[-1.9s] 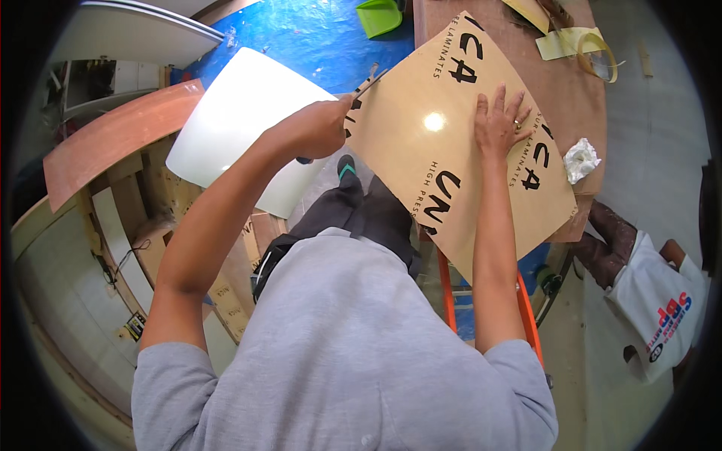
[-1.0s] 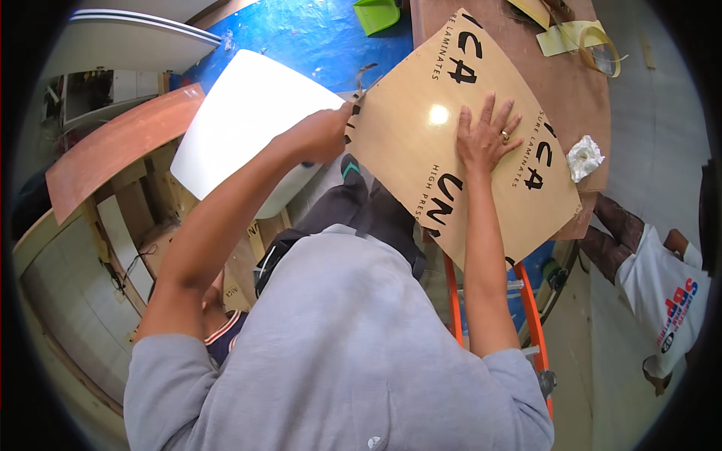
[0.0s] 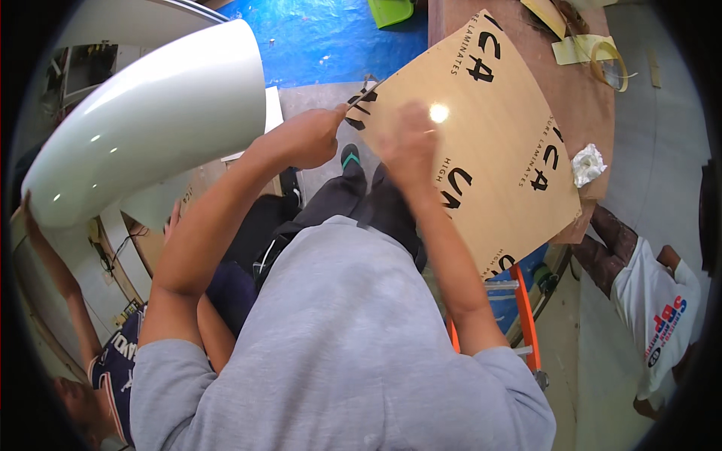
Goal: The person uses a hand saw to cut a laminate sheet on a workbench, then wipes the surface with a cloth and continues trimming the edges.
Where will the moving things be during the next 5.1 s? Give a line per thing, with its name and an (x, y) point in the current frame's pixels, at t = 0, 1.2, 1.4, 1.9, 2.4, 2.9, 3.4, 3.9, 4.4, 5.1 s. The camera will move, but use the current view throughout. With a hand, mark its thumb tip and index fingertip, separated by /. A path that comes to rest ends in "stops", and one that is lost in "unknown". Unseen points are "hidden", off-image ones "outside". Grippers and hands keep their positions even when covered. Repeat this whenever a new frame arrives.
tan laminated panel with black lettering: (472, 141) (474, 149) (472, 147) (473, 149) (471, 146) (473, 144) (466, 140) (452, 132) (472, 138) (476, 130)
hand file with blue and orange handle: (350, 107) (351, 111) (359, 105) (348, 122) (344, 129) (333, 131) (317, 137) (344, 94) (356, 147) (367, 119)
left hand: (322, 141)/(341, 106) (326, 142)/(341, 111) (341, 121)/(358, 105) (326, 136)/(342, 117) (323, 149)/(340, 130) (317, 145)/(330, 126) (306, 171)/(308, 146) (359, 117)/(365, 108) (368, 146)/(375, 147) (378, 94)/(384, 91)
right hand: (381, 138)/(400, 106) (375, 126)/(371, 97) (372, 126)/(369, 98) (375, 129)/(371, 100) (375, 127)/(373, 98) (379, 128)/(379, 99) (416, 83)/(409, 76) (439, 65)/(438, 60) (551, 125)/(569, 123) (536, 125)/(549, 126)

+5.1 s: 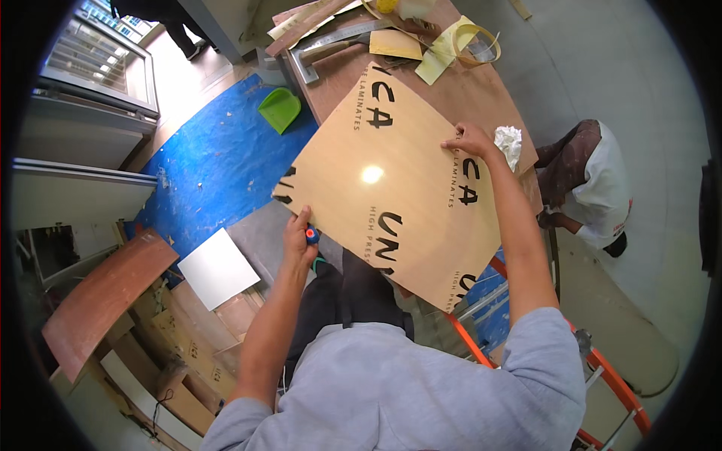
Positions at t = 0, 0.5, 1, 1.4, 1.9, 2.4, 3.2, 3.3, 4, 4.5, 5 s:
tan laminated panel with black lettering: (397, 186) (403, 190) (394, 192) (389, 201) (390, 212) (388, 223) (386, 216) stops
hand file with blue and orange handle: (308, 230) (330, 238) (317, 233) (307, 216) (295, 200) (326, 257) (280, 221) (287, 202) (294, 184) (293, 181) (281, 172)
left hand: (305, 206)/(309, 199) (332, 214)/(333, 206) (323, 214)/(329, 209) (316, 201)/(319, 199) (313, 196)/(317, 187) (329, 248)/(328, 237) (303, 253)/(276, 231) (307, 237)/(283, 215) (313, 212)/(291, 191) (307, 210)/(286, 187) (294, 197)/(283, 185)
right hand: (443, 146)/(454, 137) (485, 180)/(504, 165) (483, 210)/(506, 205) (471, 245)/(478, 237) (459, 258)/(472, 247) (299, 140)/(296, 132) (296, 141)/(294, 140) (294, 143)/(292, 141) (292, 145)/(286, 142) (291, 145)/(287, 144) (295, 138)/(286, 136)

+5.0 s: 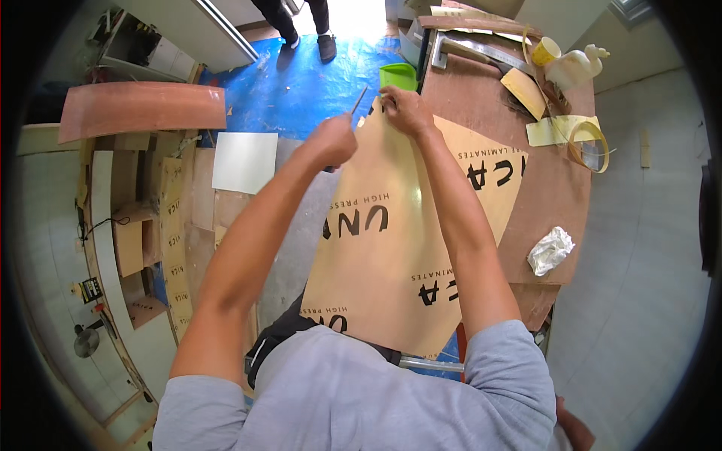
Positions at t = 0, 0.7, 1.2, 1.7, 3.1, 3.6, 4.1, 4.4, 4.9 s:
hand file with blue and orange handle: (352, 113) (358, 123) (361, 127) (337, 130) (378, 117) (375, 120) (372, 119) (375, 121) (372, 127)
left hand: (345, 139)/(346, 125) (347, 141)/(356, 133) (353, 148)/(360, 150) (334, 148)/(341, 141) (370, 139)/(373, 127) (360, 148)/(369, 129) (361, 143)/(370, 139) stops

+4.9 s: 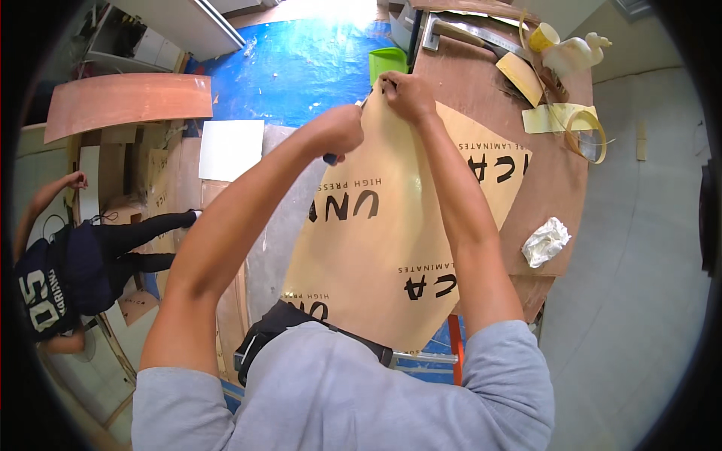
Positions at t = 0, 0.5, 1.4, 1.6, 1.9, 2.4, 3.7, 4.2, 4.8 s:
hand file with blue and orange handle: (361, 106) (371, 88) (373, 88) (373, 90) (370, 97) (368, 94) (343, 117) (350, 111) (334, 149)
left hand: (350, 127)/(361, 125) (360, 119)/(366, 116) (358, 114)/(365, 102) (359, 119)/(366, 102) (360, 113)/(365, 112) (353, 115)/(362, 115) (336, 145)/(346, 125) (339, 136)/(348, 130) (318, 176)/(329, 147)
right hand: (388, 77)/(385, 73) (390, 79)/(384, 74) (392, 79)/(386, 73) (389, 77)/(384, 73) (390, 78)/(385, 74) (391, 78)/(385, 74) (383, 72)/(393, 84) (384, 67)/(390, 81) (369, 75)/(391, 60)

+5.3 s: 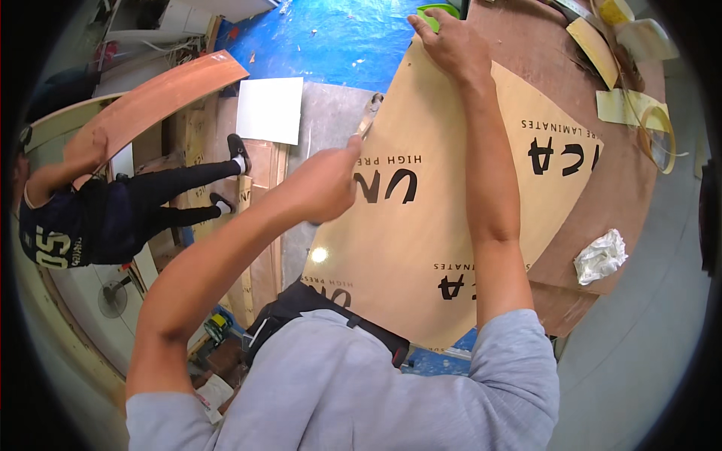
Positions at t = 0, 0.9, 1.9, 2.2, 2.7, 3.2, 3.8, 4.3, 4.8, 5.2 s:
hand file with blue and orange handle: (361, 138) (337, 161) (333, 167) (355, 150) (340, 164) (330, 198) (337, 203) (331, 219) (344, 199) (334, 210)
left hand: (343, 178)/(351, 141) (310, 210)/(328, 165) (322, 210)/(321, 167) (339, 201)/(342, 159) (323, 214)/(333, 178) (307, 244)/(321, 206) (327, 238)/(333, 207) (321, 245)/(329, 213) (336, 229)/(342, 197) (327, 245)/(332, 211)
right hand: (411, 20)/(432, 14) (417, 16)/(435, 16) (404, 87)/(393, 69) (405, 93)/(388, 78) (393, 94)/(379, 81) (366, 126)/(367, 122) (363, 143)/(367, 142) (369, 125)/(365, 128) (374, 90)/(367, 86) (353, 135)/(348, 129)

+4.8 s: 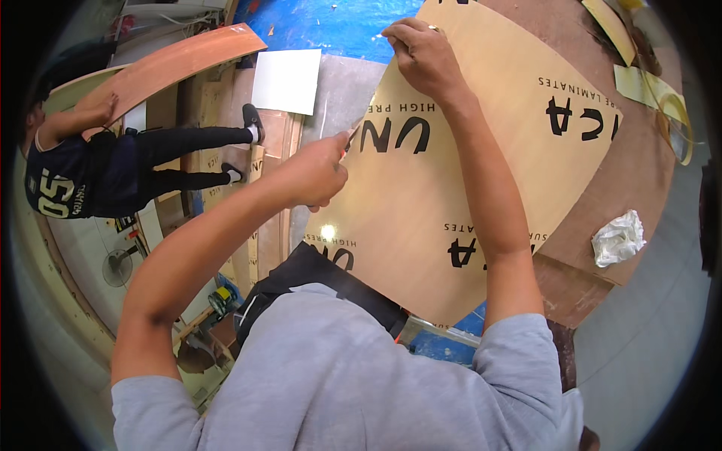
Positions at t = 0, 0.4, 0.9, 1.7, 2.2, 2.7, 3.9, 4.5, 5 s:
tan laminated panel with black lettering: (453, 156) (450, 156) (452, 163) (449, 163) (445, 165) (427, 190) (460, 176) (460, 172) (425, 177)
hand file with blue and orange handle: (351, 140) (340, 151) (327, 182) (327, 186) (328, 201) (277, 227) (297, 192) (299, 192) (271, 204)
left hand: (339, 168)/(350, 140) (327, 185)/(338, 156) (313, 223)/(323, 182) (313, 217)/(322, 184) (317, 233)/(325, 202) (267, 266)/(267, 235) (277, 224)/(290, 195) (283, 218)/(300, 194) (249, 234)/(264, 205)
right hand: (391, 37)/(384, 34) (367, 81)/(362, 77) (365, 113)/(378, 116) (368, 112)/(377, 112) (371, 109)/(379, 111) (360, 160)/(359, 155) (519, 159)/(557, 153) (518, 153)/(557, 146) (319, 177)/(324, 138)

